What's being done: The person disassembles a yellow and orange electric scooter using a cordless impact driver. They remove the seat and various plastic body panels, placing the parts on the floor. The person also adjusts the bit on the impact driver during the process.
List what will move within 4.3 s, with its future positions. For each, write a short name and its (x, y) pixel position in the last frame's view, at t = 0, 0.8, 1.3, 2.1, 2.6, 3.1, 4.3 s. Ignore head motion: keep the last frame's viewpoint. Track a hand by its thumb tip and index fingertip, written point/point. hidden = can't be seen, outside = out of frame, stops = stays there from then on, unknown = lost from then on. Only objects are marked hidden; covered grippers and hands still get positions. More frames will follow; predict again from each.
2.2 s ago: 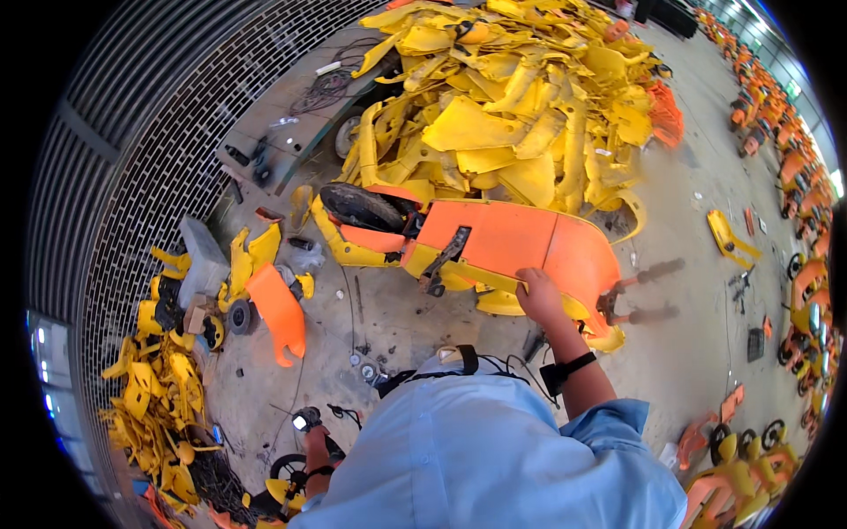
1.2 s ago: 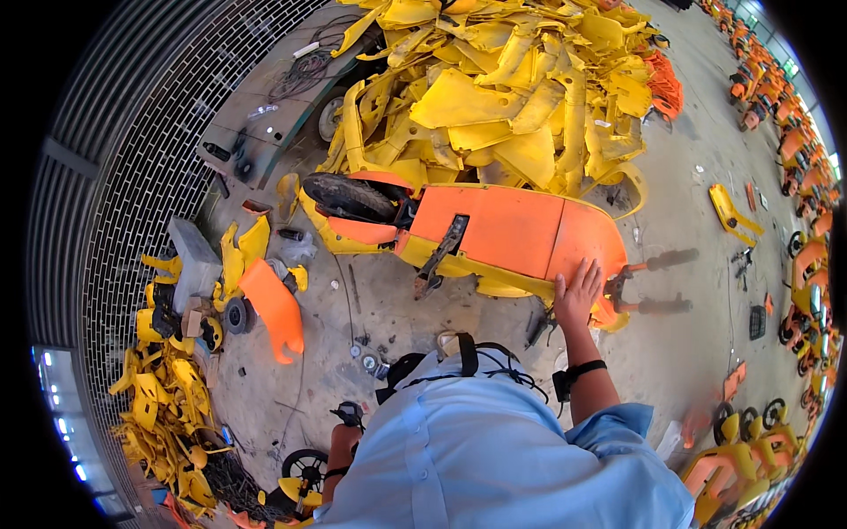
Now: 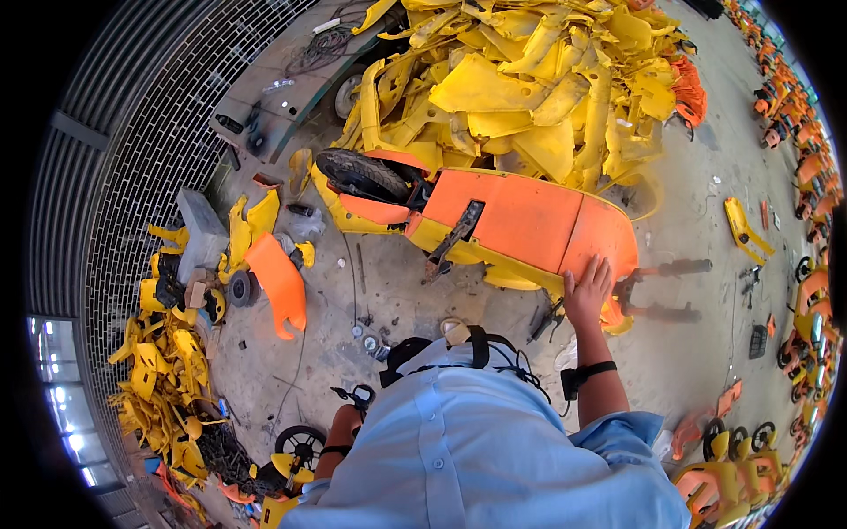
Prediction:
cordless impact driver: (360, 395) (361, 391) (370, 399) (373, 393) (373, 390) (368, 389) (325, 319)
left hand: (364, 417)/(359, 415) (367, 411)/(361, 410) (375, 421)/(370, 419) (373, 410)/(369, 411) (373, 409)/(369, 410) (371, 407)/(367, 407) (317, 336)/(313, 336)

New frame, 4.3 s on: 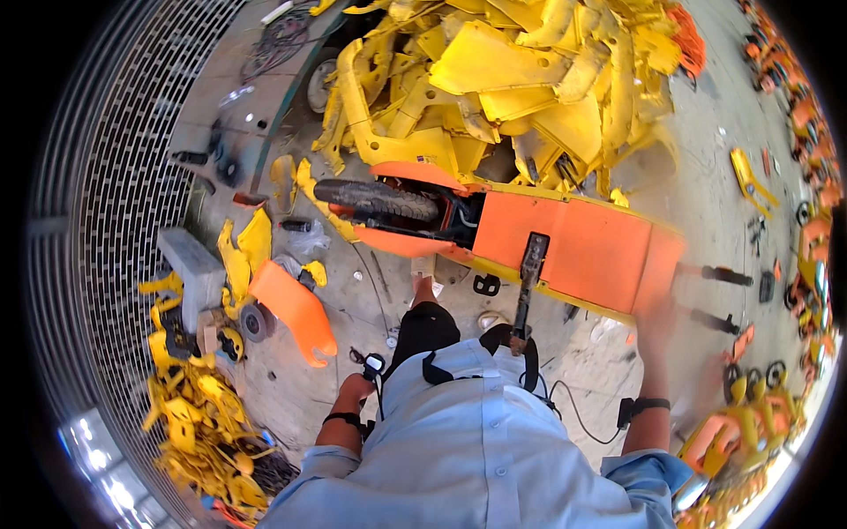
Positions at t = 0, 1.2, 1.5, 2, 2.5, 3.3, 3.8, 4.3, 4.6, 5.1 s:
cordless impact driver: (372, 365) (335, 246) (349, 230) (350, 247) (347, 235) (339, 265) (352, 274) (599, 427) (538, 448) (504, 441)
left hand: (371, 387)/(364, 385) (315, 238)/(322, 232) (323, 229)/(330, 222) (334, 253)/(339, 239) (343, 253)/(344, 241) (330, 283)/(328, 273) (348, 297)/(344, 286) (519, 455)/(559, 432) (384, 264)/(397, 247) (383, 241)/(391, 234)
right hand: (641, 314)/(668, 297) (518, 399)/(521, 399) (532, 386)/(538, 384) (506, 381)/(511, 381) (496, 404)/(502, 404) (538, 421)/(535, 430) (505, 446)/(503, 447) (559, 432)/(585, 399) (512, 452)/(515, 450) (440, 454)/(445, 455)

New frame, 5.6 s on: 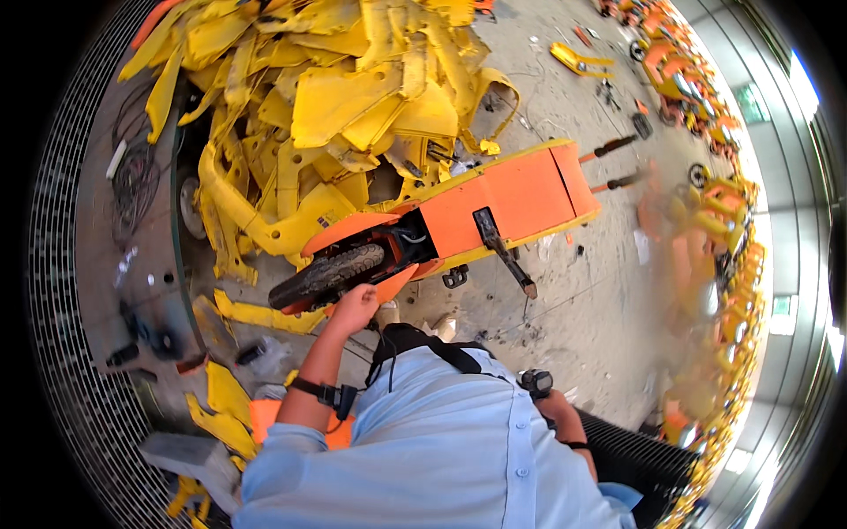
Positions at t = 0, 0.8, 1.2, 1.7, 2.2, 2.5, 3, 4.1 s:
cordless impact driver: (536, 384) (539, 387) (545, 416) (568, 390) (590, 362) (603, 344) (608, 319) (566, 160)
left hand: (374, 298)/(372, 291) (450, 315)/(445, 309) (524, 319)/(519, 313) (576, 224)/(572, 210) (568, 211)/(564, 193) (566, 210)/(565, 196) (564, 197)/(567, 185) (469, 356)/(460, 349)
right hand: (533, 403)/(537, 400) (534, 405)/(535, 402) (535, 431)/(536, 431) (557, 411)/(555, 411) (589, 380)/(587, 381) (601, 356)/(599, 358) (608, 333)/(608, 332) (559, 175)/(561, 168)

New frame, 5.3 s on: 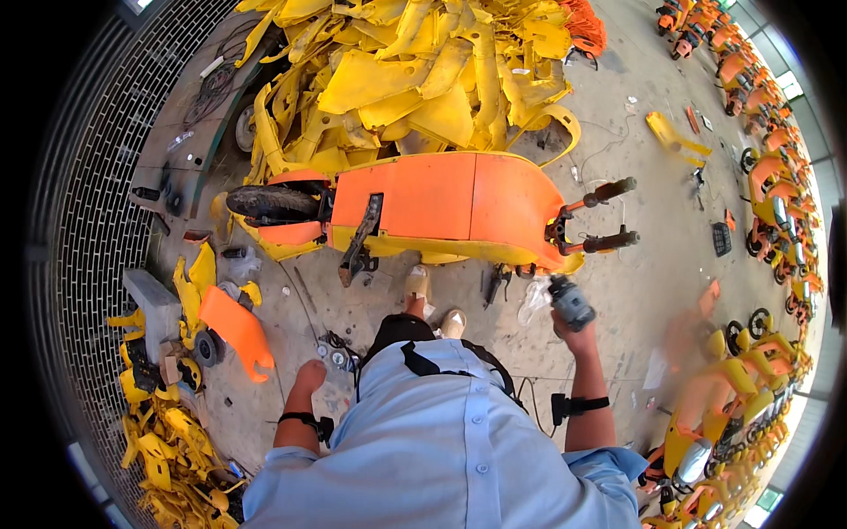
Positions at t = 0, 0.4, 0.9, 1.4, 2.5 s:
cordless impact driver: (570, 303) (478, 310) (482, 220) (460, 214) (499, 333)
left hand: (323, 367)/(323, 365) (333, 346)/(334, 341) (312, 402)/(313, 399) (301, 343)/(301, 338) (339, 234)/(343, 226)
right hand: (554, 314)/(558, 304) (477, 333)/(474, 315) (459, 247)/(458, 230) (438, 248)/(438, 231) (490, 353)/(493, 345)

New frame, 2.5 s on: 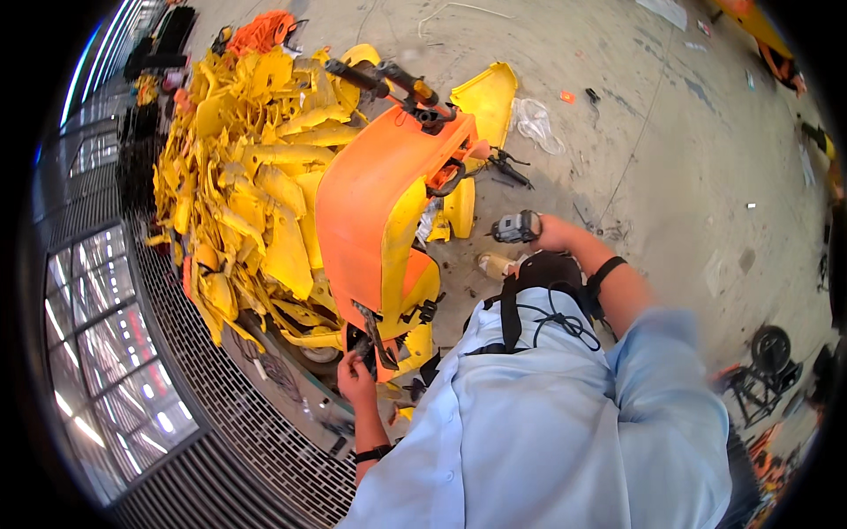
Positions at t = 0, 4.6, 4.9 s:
cordless impact driver: (516, 227) (354, 367) (356, 363)
left hand: (355, 360)/(353, 353) (383, 363)/(385, 365) (387, 361)/(387, 366)

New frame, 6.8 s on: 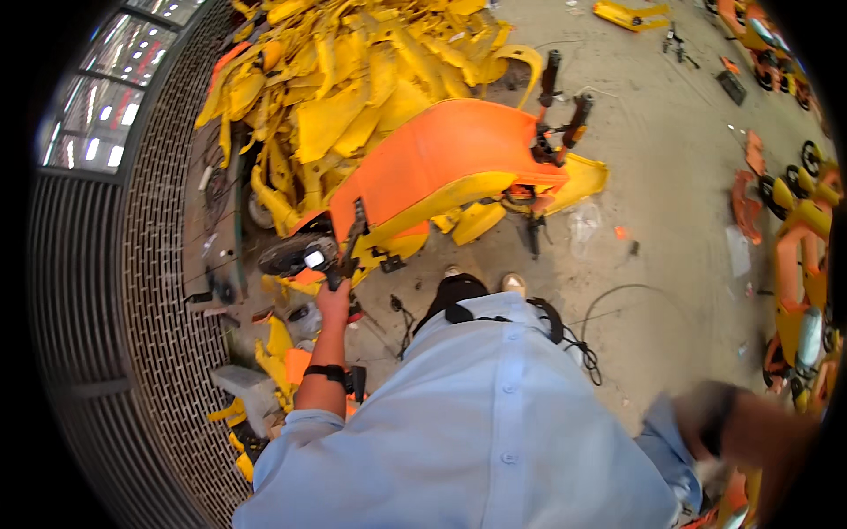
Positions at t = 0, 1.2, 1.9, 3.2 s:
cordless impact driver: (322, 258) (325, 253) (327, 253) (342, 243)

